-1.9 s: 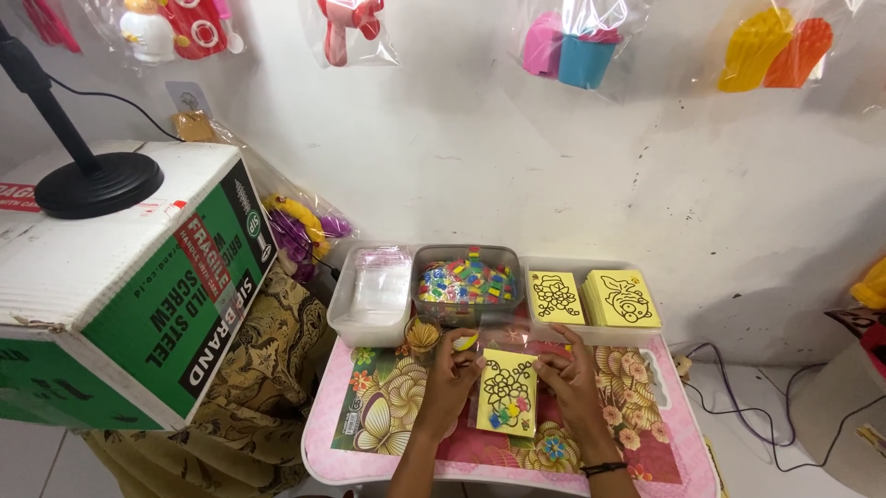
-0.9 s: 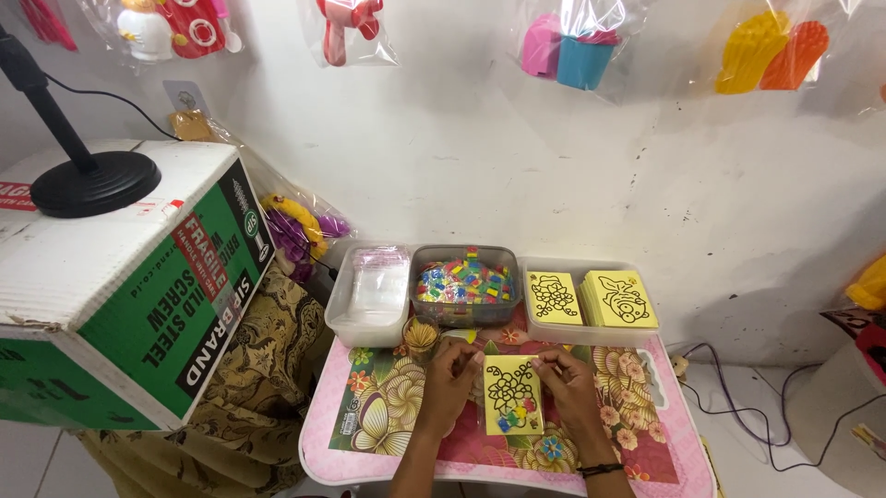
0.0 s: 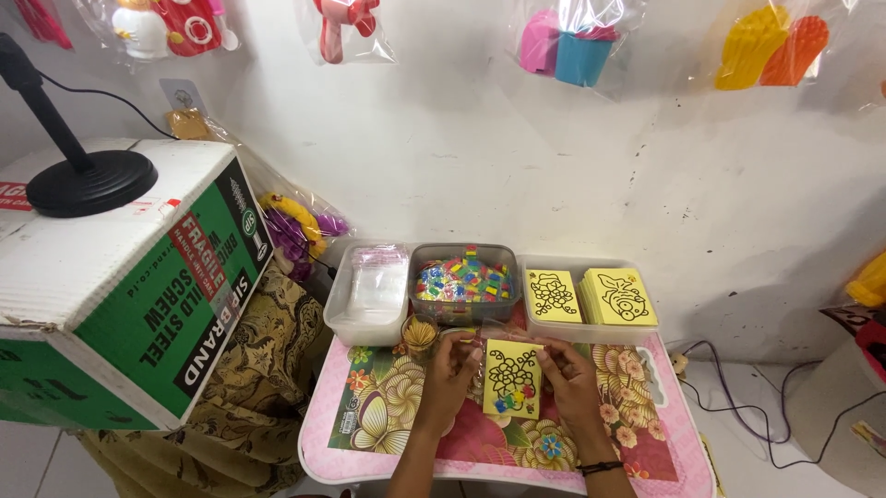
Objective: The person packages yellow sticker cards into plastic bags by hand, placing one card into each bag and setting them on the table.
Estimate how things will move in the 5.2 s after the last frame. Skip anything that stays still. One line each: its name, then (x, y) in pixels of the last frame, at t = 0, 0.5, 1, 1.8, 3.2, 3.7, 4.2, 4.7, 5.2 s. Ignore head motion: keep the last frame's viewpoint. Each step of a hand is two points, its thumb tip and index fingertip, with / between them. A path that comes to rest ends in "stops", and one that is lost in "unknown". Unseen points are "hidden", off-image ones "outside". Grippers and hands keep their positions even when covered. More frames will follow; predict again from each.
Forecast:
bagged yellow grape-picture card with colorful pieces: (511, 379) (502, 368) (503, 364) (514, 362) (498, 366) stops
left hand: (478, 351)/(477, 338) (479, 355)/(466, 327) (478, 353)/(466, 320) (481, 370)/(468, 323) (472, 356)/(468, 323) (475, 358)/(474, 325) (475, 357)/(473, 325) (474, 354)/(486, 348) (476, 359)/(492, 346)
right hand: (539, 354)/(537, 342) (530, 375)/(549, 324) (520, 377)/(540, 320) (560, 348)/(587, 318) (522, 373)/(516, 361) (520, 374)/(493, 381) (527, 362)/(509, 349) (528, 364)/(504, 353) (523, 370)/(499, 355)

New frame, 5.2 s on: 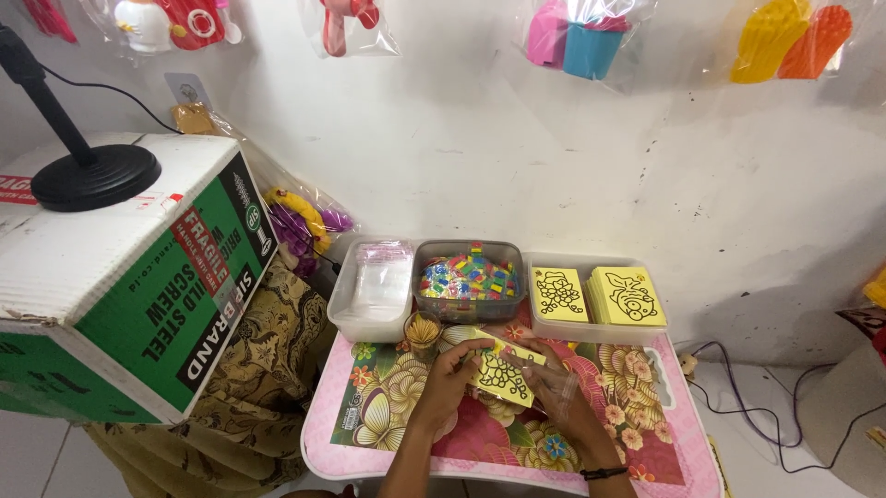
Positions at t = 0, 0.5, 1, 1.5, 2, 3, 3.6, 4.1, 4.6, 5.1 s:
left hand: (480, 357)/(495, 345) (482, 377)/(493, 340) (483, 368)/(487, 333) (479, 361)/(485, 328) (469, 345)/(473, 317) (486, 365)/(488, 340) (487, 368)/(479, 337) (483, 360)/(473, 331) (479, 358)/(473, 328) (478, 353)/(476, 326)
right hand: (527, 369)/(503, 353) (517, 382)/(503, 378) (532, 368)/(536, 347) (528, 369)/(541, 367) (527, 374)/(538, 358) (539, 363)/(567, 318) (538, 363)/(551, 328) (536, 371)/(548, 326) (534, 372)/(546, 327) (533, 367)/(535, 336)

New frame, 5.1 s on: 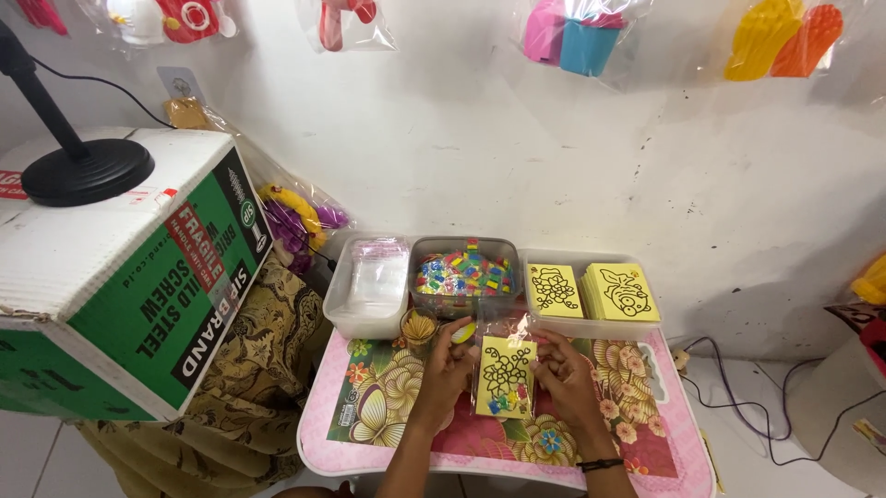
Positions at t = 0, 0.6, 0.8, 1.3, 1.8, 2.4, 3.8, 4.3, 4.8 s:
left hand: (475, 349)/(473, 322) (477, 348)/(483, 339) (477, 348)/(483, 339) (476, 349)/(483, 343) (478, 350)/(485, 357) (472, 350)/(481, 343) (498, 366)/(497, 341) (498, 368)/(496, 342) (504, 375)/(495, 337)
right hand: (530, 362)/(531, 332) (532, 358)/(529, 352) (529, 362)/(527, 352) (530, 361)/(533, 365) (533, 359)/(535, 363) (531, 356)/(530, 358) (510, 370)/(507, 344) (506, 369)/(509, 342) (535, 365)/(538, 350)

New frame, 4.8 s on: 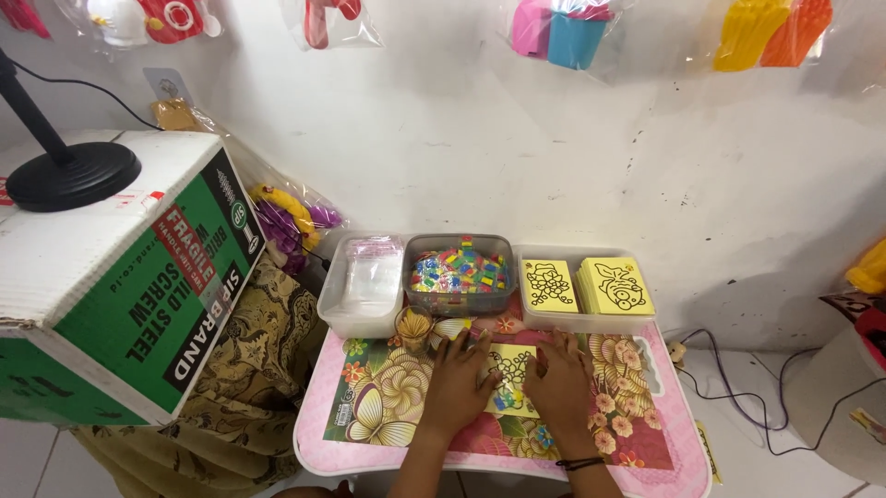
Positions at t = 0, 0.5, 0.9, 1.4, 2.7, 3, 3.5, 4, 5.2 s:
bagged yellow grape-picture card with colorful pieces: (512, 380) (514, 394) (512, 393) (602, 385) (754, 470) (743, 461) (751, 465) (753, 475) (752, 468)
left hand: (500, 372)/(491, 334) (482, 356)/(488, 357) (482, 352)/(476, 370) (476, 362)/(480, 349) (473, 364)/(473, 373) (456, 366)/(460, 379) (454, 365)/(455, 373) (466, 359)/(466, 369) (466, 362)/(465, 371)
right hand: (531, 361)/(534, 346) (525, 359)/(522, 349) (524, 361)/(524, 343) (623, 364)/(638, 351) (766, 469)/(765, 447) (755, 464)/(753, 445) (700, 462)/(709, 441) (701, 469)/(709, 451) (693, 457)/(702, 441)

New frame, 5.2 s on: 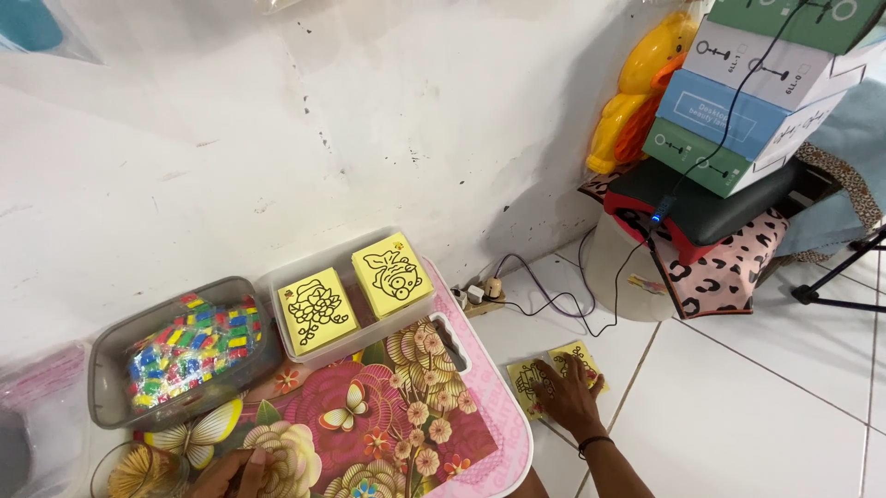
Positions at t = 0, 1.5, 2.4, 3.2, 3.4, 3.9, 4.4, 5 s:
bagged yellow grape-picture card with colorful pieces: (576, 371) (547, 390) stops
bagged yellow picture card with colorful pieces: (530, 385) (506, 429) stops
empty clear plastic bag: hidden hidden outside (63, 414) (21, 403) (276, 411) (278, 424) (272, 429)
left hand: (262, 448)/(271, 454) (238, 481)/(248, 450) outside (48, 422)/(27, 446) (25, 393)/(5, 370) (239, 434)/(256, 453) (262, 466)/(267, 431) (259, 449)/(262, 432)
right hand: (535, 384)/(538, 364) (312, 422)/(322, 415) (293, 399)/(313, 406) (307, 389)/(332, 396) (311, 391)/(322, 405) (338, 377)/(299, 393) (308, 394)/(304, 392) (307, 393)/(306, 394)

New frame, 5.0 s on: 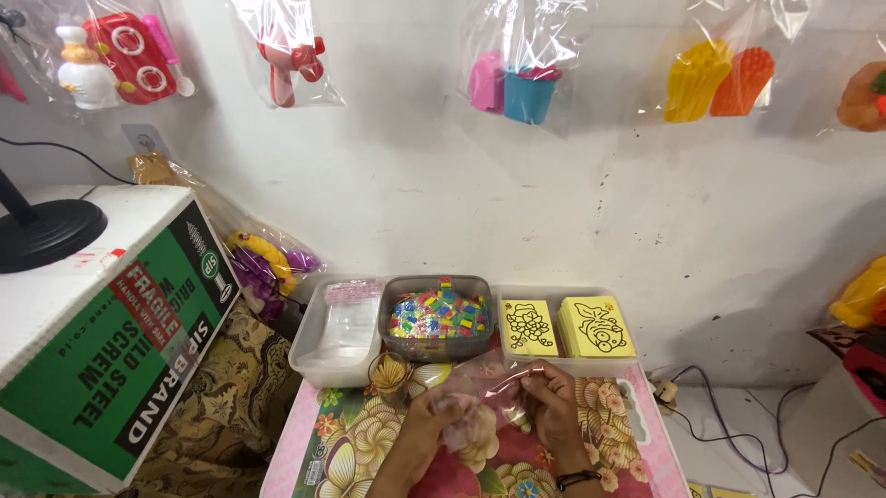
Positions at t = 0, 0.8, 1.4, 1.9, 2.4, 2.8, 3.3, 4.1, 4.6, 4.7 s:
empty clear plastic bag: (480, 393) (471, 386) (473, 388) (469, 385) (475, 387) (472, 387) (467, 389) (469, 384) stops
loose yellow grape-picture card: (529, 328) (529, 328) (529, 328) (529, 328) (529, 328) (529, 327) (528, 319) (556, 355) (564, 366) (561, 365)
left hand: (468, 402)/(468, 392) (452, 395)/(460, 398) (456, 397)/(455, 396) (449, 389)/(446, 407) stops
right hand: (519, 379)/(517, 379) (523, 374)/(514, 381) (517, 377)/(503, 389) (517, 373)/(501, 385) (539, 370)/(526, 389) (533, 346)/(550, 337) (529, 341)/(556, 320) (578, 362)/(585, 377) (587, 372)/(614, 372) (585, 373)/(614, 371)

